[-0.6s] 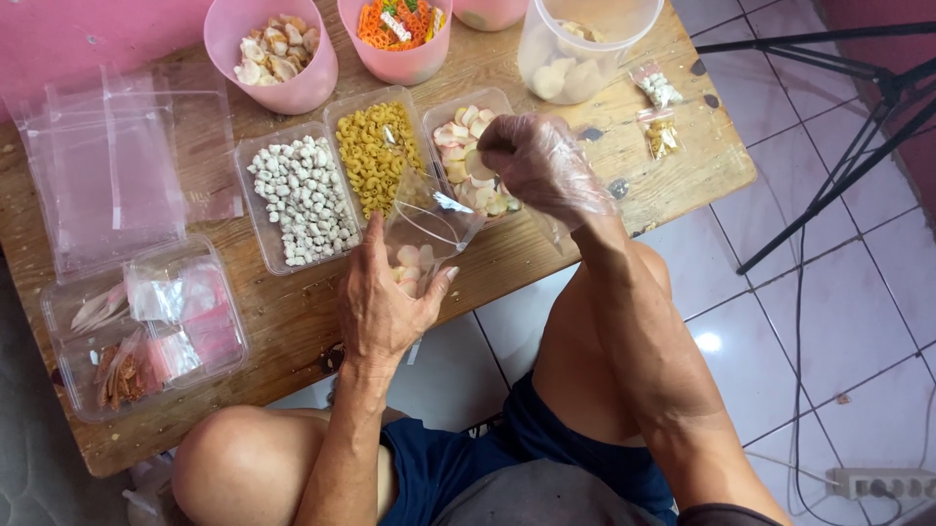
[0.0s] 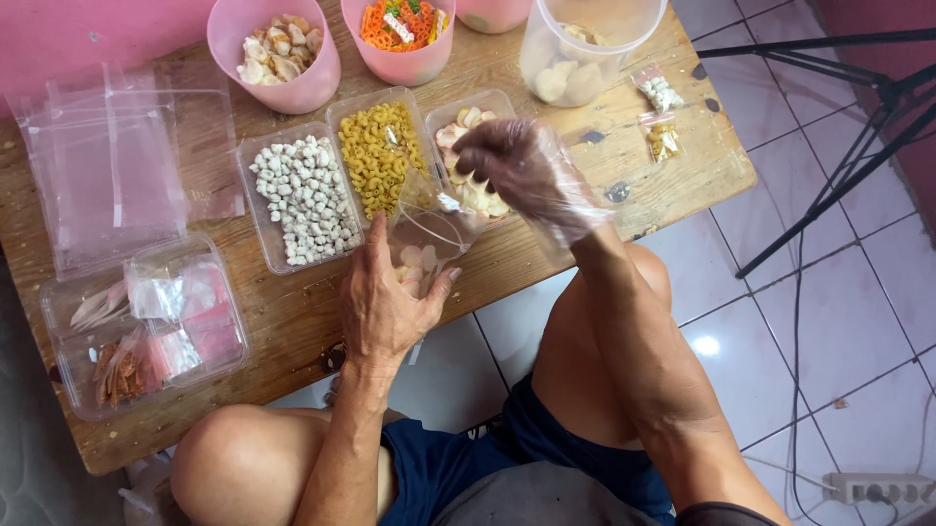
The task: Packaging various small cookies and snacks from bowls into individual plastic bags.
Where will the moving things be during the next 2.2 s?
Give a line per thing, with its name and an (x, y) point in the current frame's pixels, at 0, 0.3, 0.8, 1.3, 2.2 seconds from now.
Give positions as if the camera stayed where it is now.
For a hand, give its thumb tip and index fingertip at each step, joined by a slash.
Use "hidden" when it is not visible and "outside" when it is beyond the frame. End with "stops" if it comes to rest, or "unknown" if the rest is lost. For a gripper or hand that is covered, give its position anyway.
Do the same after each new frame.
clear plastic zip bag with crackers: (427, 237) (427, 235) (428, 233) (371, 300) (428, 246)
left hand: (460, 272)/(381, 212) (459, 271)/(381, 211) (460, 271)/(382, 210) (441, 287)/(356, 246) (451, 284)/(377, 215)
right hand: (456, 155)/(454, 154) (472, 151)/(466, 143) (458, 164)/(454, 152) (511, 141)/(502, 135) (470, 169)/(486, 174)

